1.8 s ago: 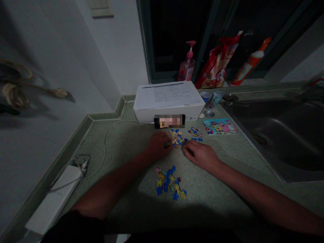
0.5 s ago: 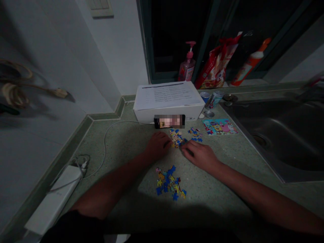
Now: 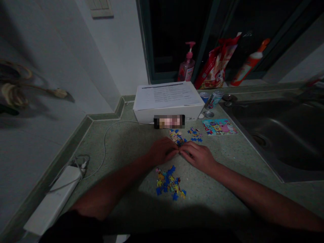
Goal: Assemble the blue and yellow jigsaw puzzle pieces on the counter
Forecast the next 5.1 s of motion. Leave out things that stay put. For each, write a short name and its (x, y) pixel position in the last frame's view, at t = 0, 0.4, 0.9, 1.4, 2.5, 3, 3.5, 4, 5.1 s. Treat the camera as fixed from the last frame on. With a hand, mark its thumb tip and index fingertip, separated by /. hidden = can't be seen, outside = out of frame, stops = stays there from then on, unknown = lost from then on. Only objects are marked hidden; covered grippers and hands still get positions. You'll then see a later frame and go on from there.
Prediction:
blue and yellow puzzle piece: (179, 150) (179, 150) (179, 150) (179, 150) (179, 165) (178, 168) stops
left hand: (178, 151)/(177, 151) (178, 152)/(176, 151) (177, 152)/(176, 153) (175, 150)/(177, 150) (171, 147)/(171, 145) (170, 147)/(170, 145) (170, 142)/(168, 144) (176, 152)/(175, 151) (176, 152)/(178, 148)
right hand: (182, 151)/(179, 151) (183, 151)/(179, 151) (182, 152)/(176, 150) (184, 149)/(181, 151) (182, 162)/(181, 164) (182, 166)/(181, 168) (179, 162)/(180, 165) (180, 152)/(182, 157) (180, 152)/(182, 156)

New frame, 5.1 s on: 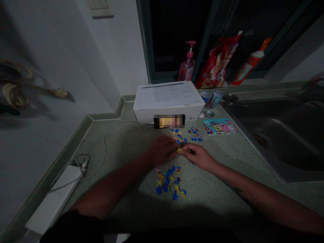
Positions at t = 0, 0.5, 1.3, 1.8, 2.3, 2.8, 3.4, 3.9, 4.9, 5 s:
yellow puzzle piece: (179, 151) (179, 151) (179, 149) (183, 147) (196, 148) (199, 145) hidden hidden hidden hidden
left hand: (176, 152)/(178, 148) (176, 152)/(178, 149) (176, 151)/(177, 147) (175, 151)/(176, 147) (171, 147)/(173, 144) (175, 149)/(177, 143) (173, 146)/(174, 144) (173, 146)/(173, 146) stops
right hand: (180, 152)/(182, 156) (181, 151)/(182, 154) (182, 152)/(180, 147) (185, 150)/(183, 147) (199, 149)/(198, 149) (202, 147)/(200, 147) (195, 142)/(196, 143) (180, 149)/(177, 145) stops

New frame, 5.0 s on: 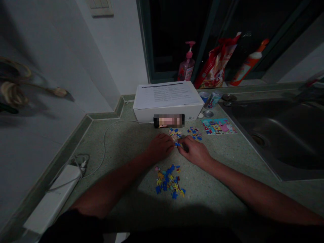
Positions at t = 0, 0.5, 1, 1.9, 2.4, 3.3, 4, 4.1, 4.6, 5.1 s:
blue puzzle piece: (177, 145) (177, 146) (177, 146) (202, 145) (201, 142) (202, 143) (202, 143) (202, 143) hidden hidden
right hand: (181, 146)/(179, 144) (180, 148)/(177, 145) (181, 148)/(178, 145) (206, 146)/(206, 147) (205, 142)/(205, 143) (184, 148)/(182, 150) (178, 148)/(177, 146) (178, 147)/(176, 145) (180, 147)/(177, 144) (183, 146)/(181, 143)

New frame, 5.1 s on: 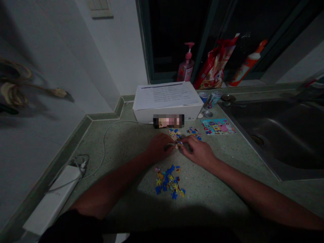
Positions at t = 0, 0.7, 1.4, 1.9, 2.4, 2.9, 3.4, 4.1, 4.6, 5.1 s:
multicolored puzzle piece: (179, 144) (198, 150) (199, 145) (198, 142) hidden hidden hidden hidden hidden hidden
blue puzzle piece: hidden hidden hidden hidden (176, 147) (177, 149) (177, 147) (178, 150) (178, 158) (175, 163)
left hand: (171, 146)/(174, 144) (175, 150)/(177, 144) (174, 149)/(174, 148) (173, 146)/(172, 148) (172, 145)/(173, 148) (175, 151)/(176, 152) (174, 148)/(175, 150) (175, 151)/(175, 152) (163, 140)/(167, 136) (170, 144)/(171, 142)
right hand: (183, 146)/(180, 143) (202, 151)/(201, 152) (202, 146)/(202, 147) (200, 144)/(200, 146) (180, 151)/(177, 149) (181, 149)/(178, 151) (180, 149)/(175, 148) (180, 150)/(178, 150) (180, 156)/(177, 156) (179, 161)/(174, 163)

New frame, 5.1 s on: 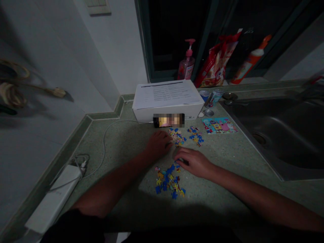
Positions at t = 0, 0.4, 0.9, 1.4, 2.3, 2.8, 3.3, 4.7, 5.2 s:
blue and white puzzle piece: hidden hidden hidden (178, 149) (175, 143) (176, 144) (178, 149) (179, 164) (179, 163)
left hand: (171, 144)/(172, 141) (170, 142)/(169, 143) (169, 139)/(168, 143) (176, 151)/(176, 152) (173, 144)/(173, 146) (172, 142)/(171, 145) (175, 147)/(176, 147) (174, 147)/(176, 145) (173, 147)/(176, 144)
right hand: (179, 161)/(174, 163) (179, 162)/(175, 166) (180, 155)/(176, 157) (181, 151)/(179, 153) (181, 151)/(174, 145) (183, 149)/(177, 146) (182, 149)/(178, 149) (180, 160)/(179, 163) (180, 158)/(179, 161)

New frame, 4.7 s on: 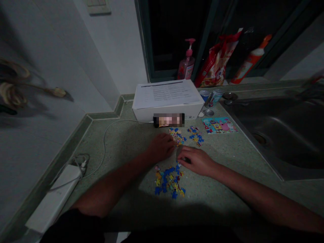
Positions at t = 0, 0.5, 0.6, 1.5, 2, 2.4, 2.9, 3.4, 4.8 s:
blue patterned puzzle piece: hidden hidden hidden (178, 150) (186, 144) (187, 139) (185, 138) (184, 142) (177, 147)
right hand: (180, 160)/(179, 162) (180, 158)/(179, 161) (181, 157)/(179, 160) (180, 153)/(178, 153) (189, 147)/(187, 148) (189, 140)/(188, 139) (186, 139)/(184, 138) (187, 141)/(186, 143) (181, 149)/(177, 149)

